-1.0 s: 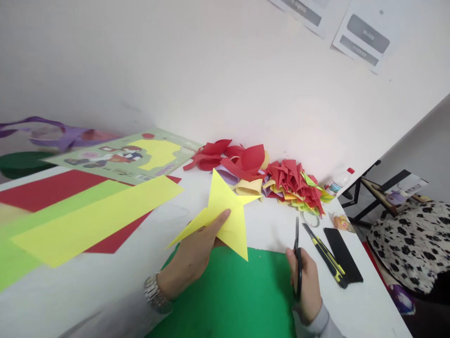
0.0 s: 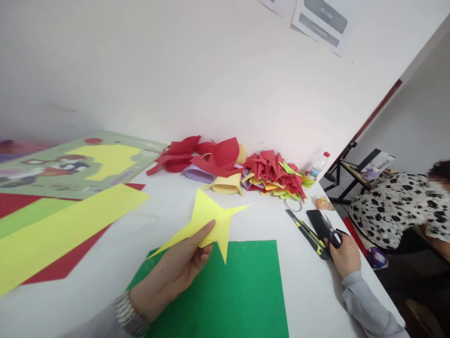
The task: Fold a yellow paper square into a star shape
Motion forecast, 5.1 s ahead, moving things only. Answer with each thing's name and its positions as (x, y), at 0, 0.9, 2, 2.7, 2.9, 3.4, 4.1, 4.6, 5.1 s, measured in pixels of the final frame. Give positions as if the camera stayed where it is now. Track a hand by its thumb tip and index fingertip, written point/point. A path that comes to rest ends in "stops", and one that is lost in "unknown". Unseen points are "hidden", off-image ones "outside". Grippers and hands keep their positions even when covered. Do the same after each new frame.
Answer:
yellow paper star: (210, 222) (213, 223) (225, 234) (245, 231) (240, 249) (242, 269) (243, 267) stops
black scissors: (333, 235) (353, 247) (348, 248) stops
left hand: (219, 228)/(208, 234) (220, 230)/(211, 233) (231, 232)/(220, 255) (226, 231)/(220, 241) (219, 240)/(221, 238) (232, 273)/(244, 277) (241, 289)/(242, 280) (240, 283)/(240, 279) (238, 284)/(240, 284)
right hand: (327, 236)/(335, 234) (345, 245)/(352, 253) (277, 255)/(275, 251) (251, 236)/(253, 248) (241, 252)/(253, 258) (245, 278)/(252, 264) (249, 260)/(252, 260) (248, 269)/(252, 264) (252, 268)/(249, 269)

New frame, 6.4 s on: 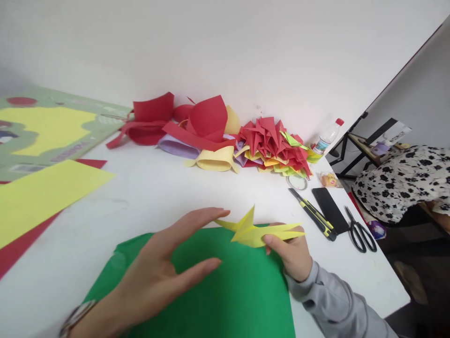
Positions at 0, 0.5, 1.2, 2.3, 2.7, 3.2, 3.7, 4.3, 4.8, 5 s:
yellow paper star: (252, 233) (248, 236) (243, 241) (240, 242) (241, 245) (241, 244) stops
left hand: (209, 248)/(218, 216) (215, 235)/(214, 213) (209, 255)/(233, 258) (242, 304)/(239, 283) (233, 283)/(241, 278) (217, 287)/(233, 276) (232, 263)/(232, 274) (228, 254)/(225, 272) (228, 247)/(223, 258) (229, 249)/(224, 258)
right hand: (261, 235)/(263, 254) (257, 235)/(251, 230) (264, 232)/(256, 227) (253, 256)/(248, 243) (255, 254)/(256, 260) (256, 255)/(249, 259) (255, 254)/(250, 259) (251, 257)/(251, 257) stops

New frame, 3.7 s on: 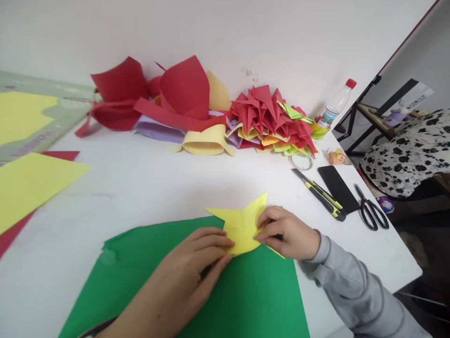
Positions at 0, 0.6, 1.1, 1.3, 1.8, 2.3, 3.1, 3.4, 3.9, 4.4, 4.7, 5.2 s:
left hand: (232, 254)/(235, 262) (227, 244)/(227, 260) (227, 235)/(224, 246) (229, 237)/(225, 246) (225, 238)/(223, 249) (223, 237)/(222, 249) (224, 236)/(221, 249) (223, 237)/(221, 249) (222, 236)/(222, 249) (219, 245)/(231, 240) (228, 258)/(236, 260) (237, 259)/(246, 251)
right hand: (259, 239)/(253, 245) (255, 243)/(254, 243) (256, 242)/(252, 244) (254, 244)/(251, 245) (254, 243)/(252, 244) (254, 241)/(249, 248) (262, 240)/(254, 250) (264, 242)/(254, 251) (258, 248)/(255, 250) (253, 248)/(257, 251) (255, 248)/(256, 251) (263, 240)/(252, 249)

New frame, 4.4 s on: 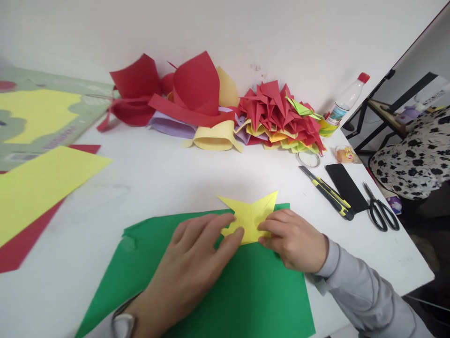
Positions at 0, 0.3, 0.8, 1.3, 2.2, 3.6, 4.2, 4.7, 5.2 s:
left hand: (228, 237)/(240, 233) (236, 251)/(244, 253) (244, 252)/(253, 245) (238, 250)/(253, 244) (238, 251)/(254, 242) (232, 247)/(245, 244) (212, 242)/(237, 249) (221, 245)/(242, 249) (221, 254)/(240, 258)
right hand: (261, 243)/(264, 246) (262, 243)/(263, 245) (270, 235)/(259, 244) (261, 240)/(258, 242) (257, 240)/(252, 232) (263, 239)/(245, 246) (262, 241)/(246, 246) (262, 241)/(246, 245) (253, 244)/(240, 246)

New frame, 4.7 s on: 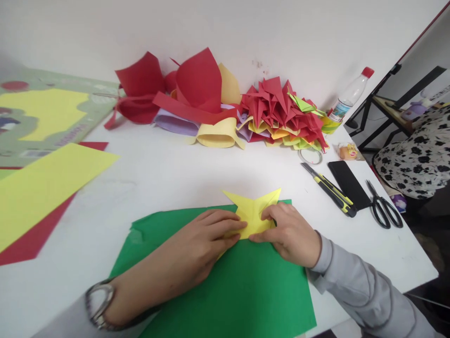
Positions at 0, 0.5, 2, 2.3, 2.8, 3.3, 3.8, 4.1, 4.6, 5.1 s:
left hand: (224, 239)/(244, 244) (224, 248)/(243, 252) (240, 241)/(243, 234) (240, 240)/(243, 230) (227, 230)/(237, 237) (240, 237)/(245, 238) (234, 221)/(244, 211) (247, 229)/(252, 228) (247, 235)/(251, 233) (250, 241)/(255, 240)
right hand: (265, 236)/(248, 240) (256, 239)/(242, 240) (258, 239)/(260, 240) (265, 232)/(259, 232) (264, 229)/(261, 227) (260, 237)/(252, 230) (264, 228)/(254, 229) (261, 229)/(258, 231) (260, 225)/(259, 232) (262, 231)/(265, 247)

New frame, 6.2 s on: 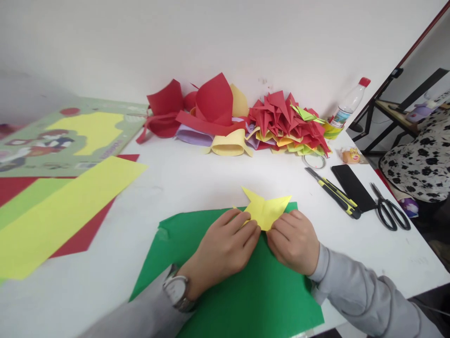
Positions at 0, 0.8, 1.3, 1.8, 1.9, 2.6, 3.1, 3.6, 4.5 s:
left hand: (258, 230)/(258, 236) (253, 225)/(253, 231) (252, 222)/(247, 235) (252, 223)/(248, 234) (251, 222)/(246, 236) (254, 224)/(248, 235) (253, 222)/(249, 235) (248, 221)/(248, 230) (244, 218)/(242, 206)
right hand: (268, 228)/(276, 244) (271, 226)/(279, 242) (270, 226)/(279, 244) (271, 226)/(279, 242) (270, 226)/(278, 243) (271, 226)/(278, 241) (270, 226)/(277, 241) (271, 225)/(277, 241) (269, 227)/(274, 235)

